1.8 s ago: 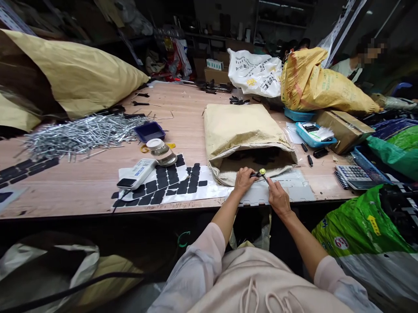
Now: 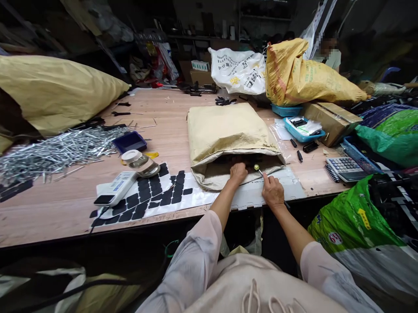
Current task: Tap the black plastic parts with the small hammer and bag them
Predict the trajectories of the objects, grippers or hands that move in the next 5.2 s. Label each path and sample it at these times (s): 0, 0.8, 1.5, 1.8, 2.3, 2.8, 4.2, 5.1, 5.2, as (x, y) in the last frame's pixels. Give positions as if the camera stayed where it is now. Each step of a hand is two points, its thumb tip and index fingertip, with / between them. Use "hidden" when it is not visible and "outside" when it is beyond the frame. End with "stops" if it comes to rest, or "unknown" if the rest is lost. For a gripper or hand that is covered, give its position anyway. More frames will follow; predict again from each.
small hammer with yellow head: (259, 171) (256, 174) (259, 171) (262, 171) (262, 172) (261, 171) (246, 176) (263, 169) (263, 169)
black plastic part: hidden hidden hidden hidden hidden hidden (240, 175) (251, 222) (251, 224)
right hand: (266, 183)/(264, 174) (262, 187)/(258, 176) (266, 183)/(262, 174) (269, 182)/(266, 173) (268, 183)/(266, 174) (268, 183)/(266, 175) (255, 186)/(251, 176) (268, 179)/(266, 170) (268, 179)/(266, 170)

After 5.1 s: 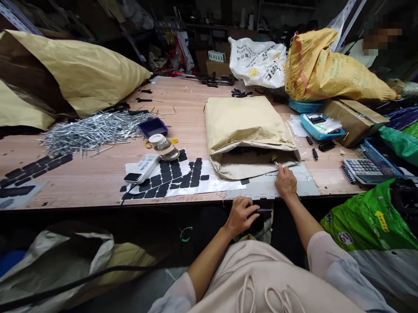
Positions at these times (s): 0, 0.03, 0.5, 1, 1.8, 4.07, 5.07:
left hand: (257, 212)/(258, 206) (257, 216)/(258, 210) (254, 177)/(256, 175) (242, 159)/(241, 159) (257, 173)/(257, 170) unknown
right hand: (281, 173)/(280, 164) (281, 173)/(280, 164) (280, 174)/(279, 165) (280, 174)/(279, 165) (278, 175)/(276, 167) (278, 175)/(277, 166) (274, 176)/(272, 168)

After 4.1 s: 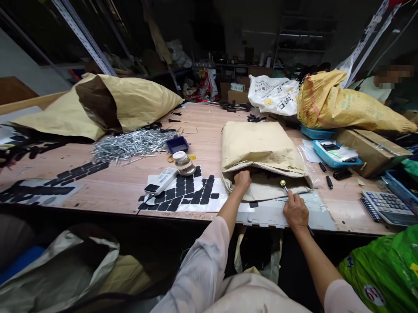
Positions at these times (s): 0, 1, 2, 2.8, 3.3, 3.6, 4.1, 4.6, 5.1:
small hammer with yellow head: (285, 187) (281, 189) (288, 185) (286, 187) (286, 186) (287, 186) (278, 187) (274, 189) (287, 185)
right hand: (291, 201)/(290, 191) (286, 202)/(284, 193) (293, 197)/(292, 189) (291, 199)/(290, 190) (291, 199)/(290, 190) (291, 199)/(290, 189) (285, 200)/(283, 190) (280, 202)/(277, 192) (292, 195)/(290, 186)

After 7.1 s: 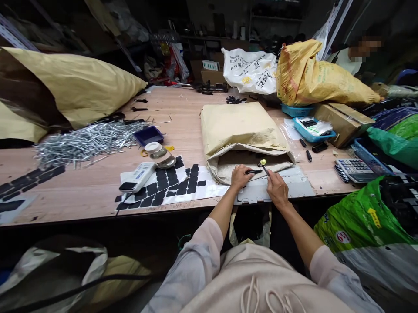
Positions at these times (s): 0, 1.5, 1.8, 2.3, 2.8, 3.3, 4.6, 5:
small hammer with yellow head: (265, 167) (274, 163) stops
black plastic part: (254, 171) (259, 183) hidden hidden hidden hidden hidden hidden
left hand: (254, 174)/(253, 171) (256, 187)/(256, 183) (254, 220)/(256, 215) unknown
right hand: (271, 177)/(269, 169) (279, 174)/(278, 165) stops

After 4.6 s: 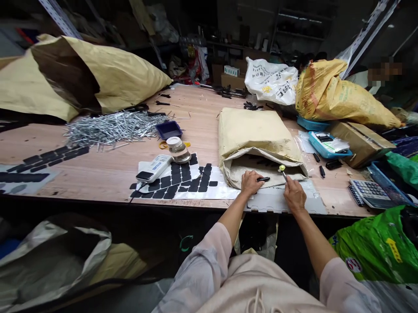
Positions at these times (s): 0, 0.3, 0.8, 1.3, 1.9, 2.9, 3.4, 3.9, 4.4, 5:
black plastic part: hidden hidden hidden hidden (261, 179) (262, 179) (263, 191) hidden hidden hidden
left hand: (263, 182)/(264, 179) (265, 187)/(265, 183) (269, 193)/(269, 188) (259, 168)/(258, 167) (263, 182)/(263, 179) (263, 182)/(262, 179) (265, 194)/(265, 190) (261, 172)/(261, 167) (255, 164)/(253, 164) (261, 182)/(260, 179)

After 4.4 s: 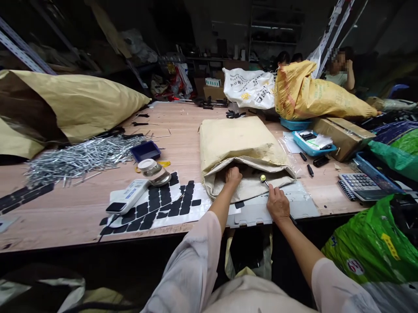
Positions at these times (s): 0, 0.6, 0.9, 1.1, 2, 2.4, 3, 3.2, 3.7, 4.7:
small hammer with yellow head: (265, 182) (267, 182) (259, 184) (258, 187) (270, 180) (268, 180) (268, 180) (268, 180) (263, 182) (271, 179)
left hand: (241, 173)/(240, 174) (249, 192)/(248, 189) (249, 192)/(249, 189) (249, 191)/(249, 189) (252, 197)/(251, 194) (257, 204)/(256, 199) (250, 181)/(250, 179) (247, 190)/(249, 186) (249, 191)/(251, 187) (250, 192)/(251, 189)
right hand: (272, 195)/(270, 185) (272, 193)/(270, 184) (265, 197)/(263, 187) (265, 197)/(262, 189) (275, 191)/(274, 183) (274, 192)/(273, 183) (274, 193)/(272, 183) (274, 192)/(273, 183) (269, 195)/(267, 185) (277, 191)/(276, 182)

